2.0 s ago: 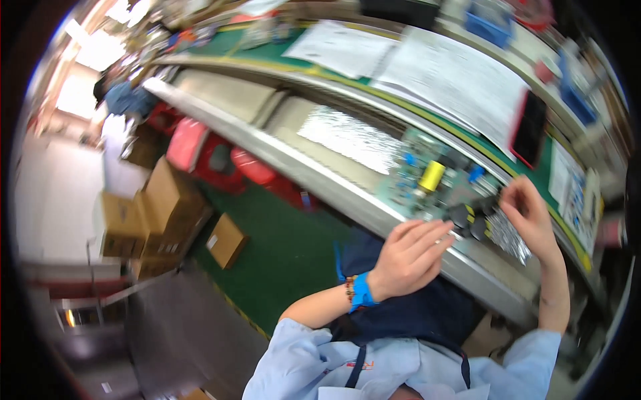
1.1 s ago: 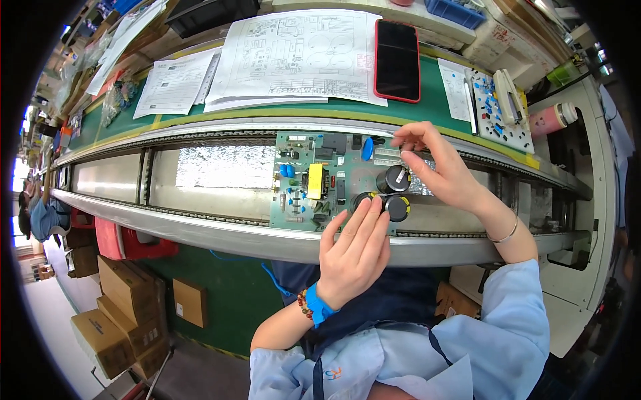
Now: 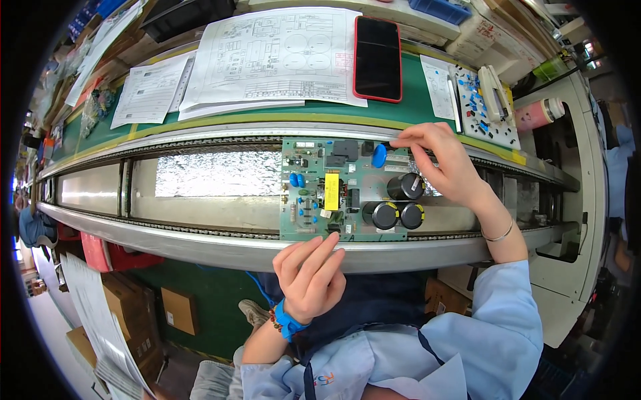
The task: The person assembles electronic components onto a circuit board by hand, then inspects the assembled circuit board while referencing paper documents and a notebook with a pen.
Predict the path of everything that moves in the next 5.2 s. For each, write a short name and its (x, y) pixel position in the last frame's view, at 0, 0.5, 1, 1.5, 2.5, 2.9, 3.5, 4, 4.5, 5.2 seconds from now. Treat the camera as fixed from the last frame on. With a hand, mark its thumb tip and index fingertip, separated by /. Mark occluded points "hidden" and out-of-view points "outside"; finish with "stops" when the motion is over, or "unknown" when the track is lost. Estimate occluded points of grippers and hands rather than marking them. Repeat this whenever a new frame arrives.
left hand: (327, 263)/(340, 250) (288, 255)/(294, 240) (249, 171)/(245, 143) (245, 109)/(230, 79) (246, 87)/(232, 52) (248, 91)/(244, 68) (248, 91)/(244, 68) unknown
right hand: (417, 149)/(405, 140) (428, 155)/(416, 141) (439, 154)/(430, 138) (465, 154)/(462, 135) (469, 173)/(477, 160) (445, 172)/(470, 165) (462, 172)/(481, 162) (455, 176)/(456, 154) (457, 177)/(456, 157) (480, 227)/(476, 202)

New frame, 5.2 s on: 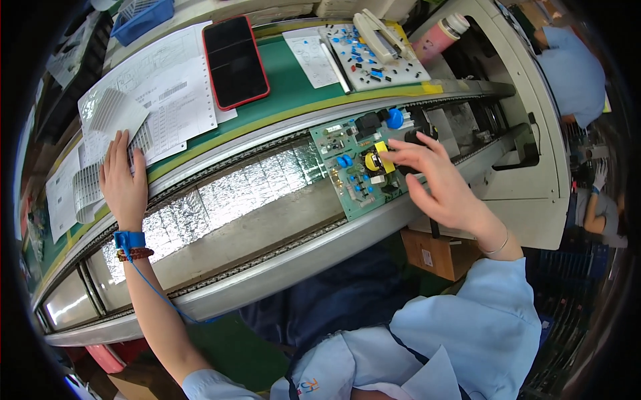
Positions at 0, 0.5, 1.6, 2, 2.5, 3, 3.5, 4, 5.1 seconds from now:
green circuit board: (376, 160) (376, 160) (376, 160) (376, 160) (376, 160) (439, 137) (462, 129) (471, 123) (496, 122)
right hand: (414, 177)/(397, 155) (415, 175)/(402, 152) (434, 199)/(431, 178) (433, 206)/(433, 182) (396, 207)/(397, 177) (359, 176)/(370, 155) (394, 151)/(402, 139) (413, 139)/(419, 132) (459, 125)/(463, 122)

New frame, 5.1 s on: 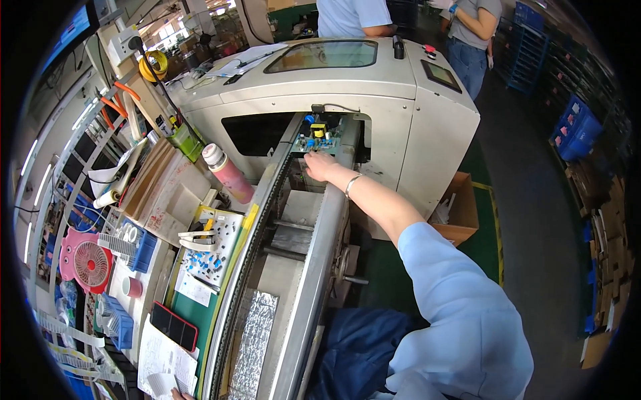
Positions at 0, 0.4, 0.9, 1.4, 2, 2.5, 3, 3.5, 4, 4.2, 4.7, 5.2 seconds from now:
green circuit board: (319, 133) (296, 143) (296, 143) (296, 143) hidden hidden hidden hidden hidden hidden hidden hidden
short barcode label sheet: (162, 383) (158, 378) (182, 374) (203, 355) (203, 350) (222, 356) (213, 348) stops
long barcode label strip: outside outside outside outside outside (212, 374) (211, 362) stops
printed paper form with perforated edges: (168, 368) (168, 368) (168, 368) (168, 368) (168, 368) (168, 368) (168, 368) (176, 379) (175, 369) (175, 375) (186, 377) (186, 377)
left hand: (182, 394)/(175, 392) (184, 388)/(178, 385) (203, 384)/(194, 381) outside outside (238, 380)/(223, 370) (190, 399)/outside outside (196, 396)/(184, 392) (187, 398)/(180, 397) outside outside
right hand: (307, 170)/(308, 161) (260, 205)/(254, 198) (210, 355)/(188, 350) (209, 353)/(180, 328) (206, 343)/(180, 319) (208, 351)/(187, 329) (206, 344)/(183, 321) stops

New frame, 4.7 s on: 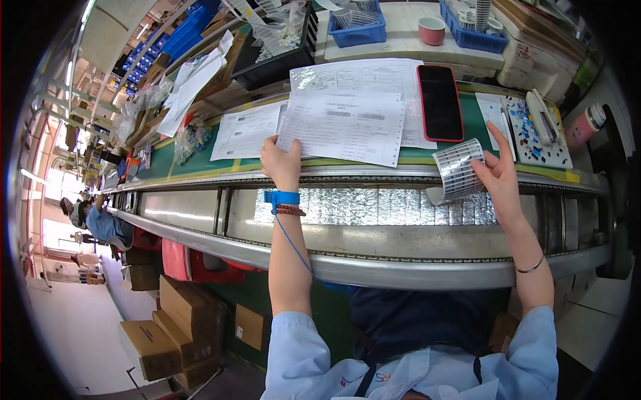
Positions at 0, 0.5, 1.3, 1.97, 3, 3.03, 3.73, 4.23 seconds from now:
printed paper form with perforated edges: (343, 127) (348, 127) (334, 96) hidden (297, 79) stops
left hand: (295, 141)/(276, 139) (285, 139)/(279, 137) (272, 125)/(277, 122) unknown

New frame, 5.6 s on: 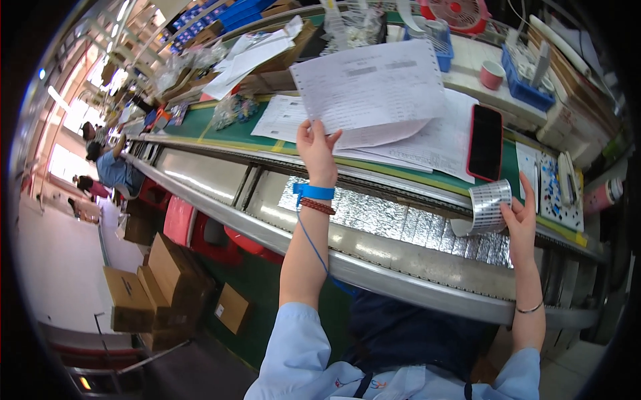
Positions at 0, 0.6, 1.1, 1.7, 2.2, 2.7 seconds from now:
left hand: (315, 121)/(317, 119) (325, 121)/(329, 117) (327, 121)/(330, 117) (326, 123)/(330, 119) (316, 126)/(317, 124) (319, 125)/(321, 124)

